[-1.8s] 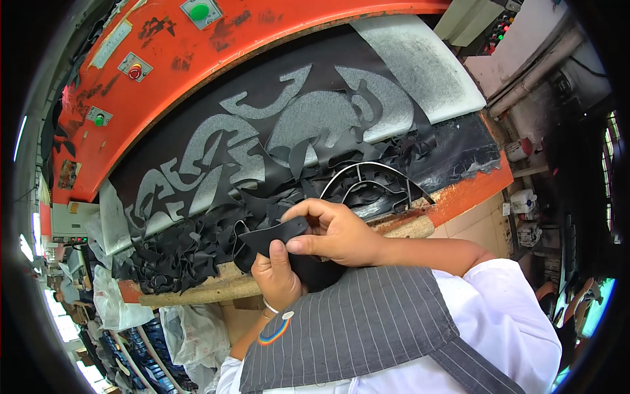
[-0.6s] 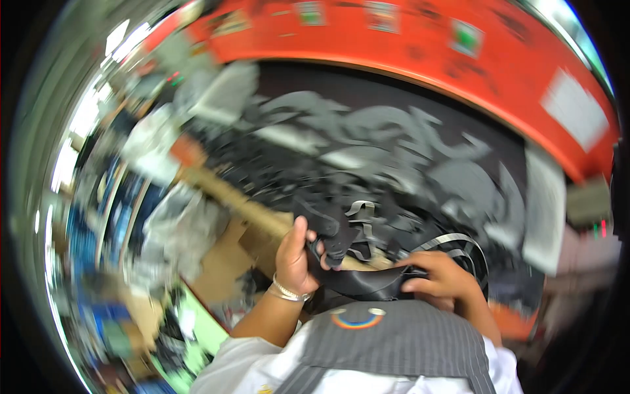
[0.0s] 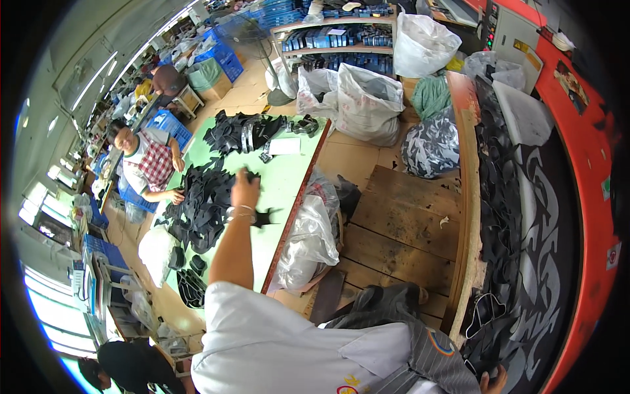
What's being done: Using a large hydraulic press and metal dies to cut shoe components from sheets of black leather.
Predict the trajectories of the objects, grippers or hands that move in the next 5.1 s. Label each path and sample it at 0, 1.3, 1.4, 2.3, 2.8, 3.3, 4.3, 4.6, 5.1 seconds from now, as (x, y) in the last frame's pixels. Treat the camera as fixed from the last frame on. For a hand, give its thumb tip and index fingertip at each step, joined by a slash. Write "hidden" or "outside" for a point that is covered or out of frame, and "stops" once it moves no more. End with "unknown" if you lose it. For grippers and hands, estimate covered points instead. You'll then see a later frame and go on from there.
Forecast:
large arched metal cutting die: hidden (528, 365) (532, 362) (549, 340) (551, 339) (553, 339) hidden hidden (552, 341)
left hand: (264, 179)/(246, 166) (548, 311)/(555, 308) (548, 311)/(555, 308) (555, 302)/(558, 301) (556, 301)/(559, 300) (556, 300)/(560, 300) (590, 162)/(593, 145) (530, 232)/(525, 224) (493, 256)/(490, 247)
right hand: (485, 373)/(498, 367) (513, 382)/(516, 387) (517, 378)/(521, 382) (529, 369)/(538, 370) stops

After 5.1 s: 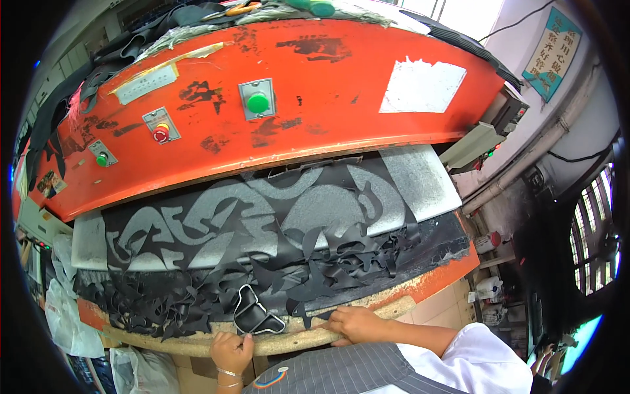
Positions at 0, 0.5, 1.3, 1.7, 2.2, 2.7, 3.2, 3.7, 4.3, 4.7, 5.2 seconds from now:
large arched metal cutting die: (315, 165) (308, 156) (385, 265) (397, 263) (394, 267) stops
small oval metal cutting die: hidden hidden hidden hidden hidden hidden (156, 339) (119, 324) (335, 175) (334, 176) hidden
small black leather offcut: hidden hidden (318, 170) (318, 170) (322, 175) (269, 275) hidden hidden hidden hidden hidden
left hand: (248, 338)/(242, 347) (249, 340)/(242, 345) (245, 334)/(239, 341) (274, 323)/(265, 314) (278, 322)/(270, 316) (220, 337)/(217, 330) (161, 341)/(154, 334) (135, 317)/(122, 315) (297, 259)/(293, 246) (273, 273)/(275, 266) (118, 190)/(99, 191)
right hand: (336, 341)/(327, 324) (315, 170)/(316, 161) (399, 285)/(393, 279) (405, 285)/(400, 271) (341, 188)/(339, 183) (277, 271)/(265, 259) (310, 299)/(299, 289) (310, 299)/(292, 276) (333, 187)/(341, 173) (334, 185)/(341, 167) (277, 159)/(295, 123)

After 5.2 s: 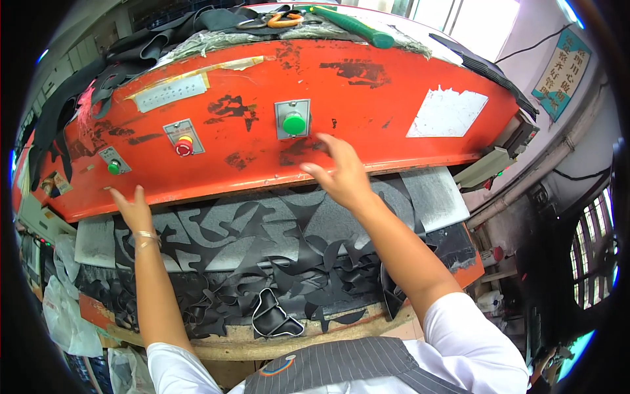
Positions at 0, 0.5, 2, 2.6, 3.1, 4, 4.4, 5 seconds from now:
large arched metal cutting die: (392, 291) (392, 291) (392, 291) (392, 291) (392, 291) (392, 291) (392, 291) (400, 269)
large black leather sheet: (266, 222) (266, 222) (266, 222) (266, 222) (258, 201) (278, 193) (275, 198) (258, 207)
left hand: (136, 187)/(115, 188) (216, 302)/(215, 303) (257, 340)/(255, 348) (192, 285)/(189, 288) (148, 214)/(150, 212) (133, 221)/(133, 221) (131, 240)/(133, 235) (254, 283)/(245, 273)
right hand: (309, 168)/(326, 136) (277, 246)/(282, 225) (433, 244)/(442, 247) (432, 223)/(438, 214) (392, 182)/(406, 186) (405, 213)/(419, 221) (425, 236)/(434, 240) (371, 297)/(390, 276)

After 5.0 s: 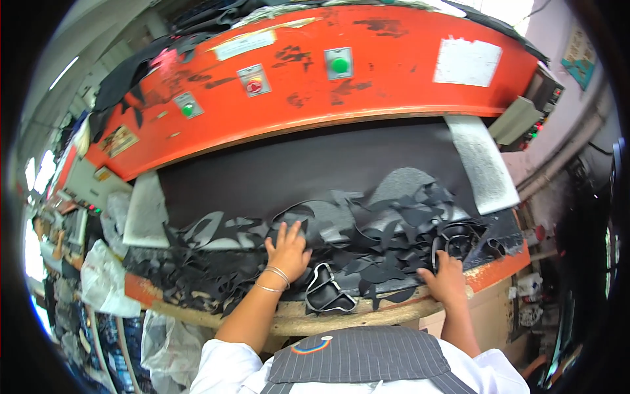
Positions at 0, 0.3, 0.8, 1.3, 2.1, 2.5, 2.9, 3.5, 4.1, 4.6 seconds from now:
large arched metal cutting die: (455, 244) (468, 246) (440, 307) (250, 207) (246, 273) (245, 273) (204, 210) (202, 206) (205, 208) (198, 206)
large black leather sheet: (310, 177) (310, 177) (310, 177) (310, 177) (252, 189) (201, 189) stops
left hand: (310, 254)/(301, 243) (290, 308)/(290, 289) (213, 274)/(204, 247) (175, 244)/(180, 223) (173, 190)/(175, 196) (181, 196)/(175, 185) (175, 216)/(171, 203) (175, 219)/(169, 212) stops
right hand: (423, 273)/(442, 254) (444, 281)/(451, 263) (409, 321)/(425, 300) (221, 262)/(216, 241) (224, 302)/(226, 278) (220, 295)/(224, 270) (190, 240)/(188, 216) (199, 225)/(198, 202) (204, 225)/(208, 211) (197, 226)/(199, 206)

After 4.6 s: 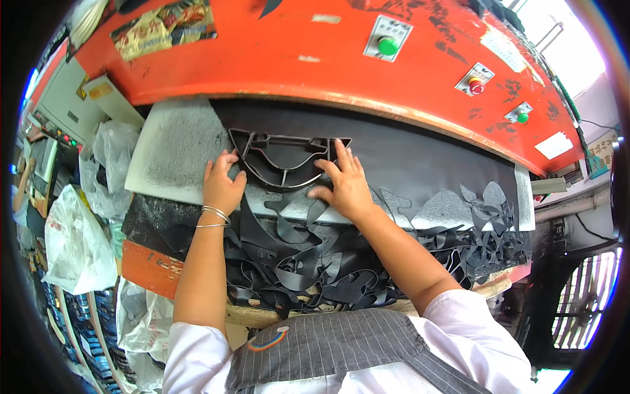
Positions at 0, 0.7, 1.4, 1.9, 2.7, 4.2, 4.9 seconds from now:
large arched metal cutting die: (287, 160) hidden hidden (276, 186) (326, 140) (326, 146) (335, 173)
left hand: (236, 173)/(230, 161) (450, 197)/(438, 196) (308, 320)/(299, 322) (299, 259)/(291, 247) (264, 170)/(259, 155) (263, 157)/(260, 152) (276, 174)/(273, 169)
right hand: (312, 193)/(323, 163) (556, 169)/(558, 173) (494, 266)/(530, 263) (257, 196)/(252, 191) (368, 138)/(370, 135) (353, 180)/(375, 152) (425, 189)/(442, 173)

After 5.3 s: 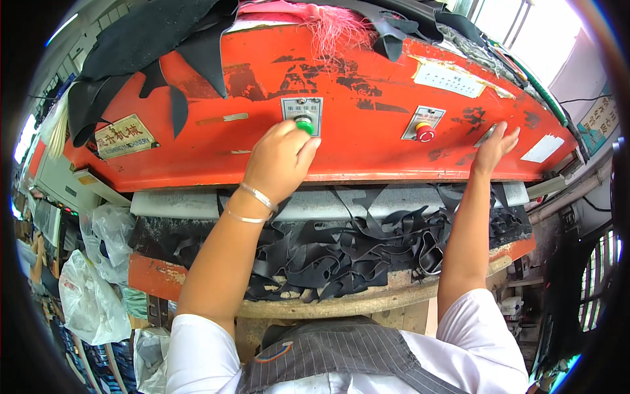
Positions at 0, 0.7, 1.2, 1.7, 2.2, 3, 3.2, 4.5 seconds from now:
large arched metal cutting die: hidden hidden (272, 161) (242, 214) (276, 232) (447, 226) (453, 226) (364, 165)
curved black leather cutouts: hidden hidden hidden hidden hidden (428, 290) (406, 310) hidden
left hand: (316, 142)/(305, 148) (286, 303)/(279, 305) (270, 295)/(269, 290) (169, 209)/(191, 206) (249, 228)/(277, 236) (389, 247)/(403, 263) (354, 276)/(372, 294) (341, 189)/(338, 184)
right hand: (501, 122)/(516, 129) (317, 320)/(314, 301) (301, 184)/(313, 150) (278, 209)/(263, 181) (291, 245)/(269, 225) (479, 263)/(450, 251) (493, 266)/(458, 255) (382, 190)/(390, 176)

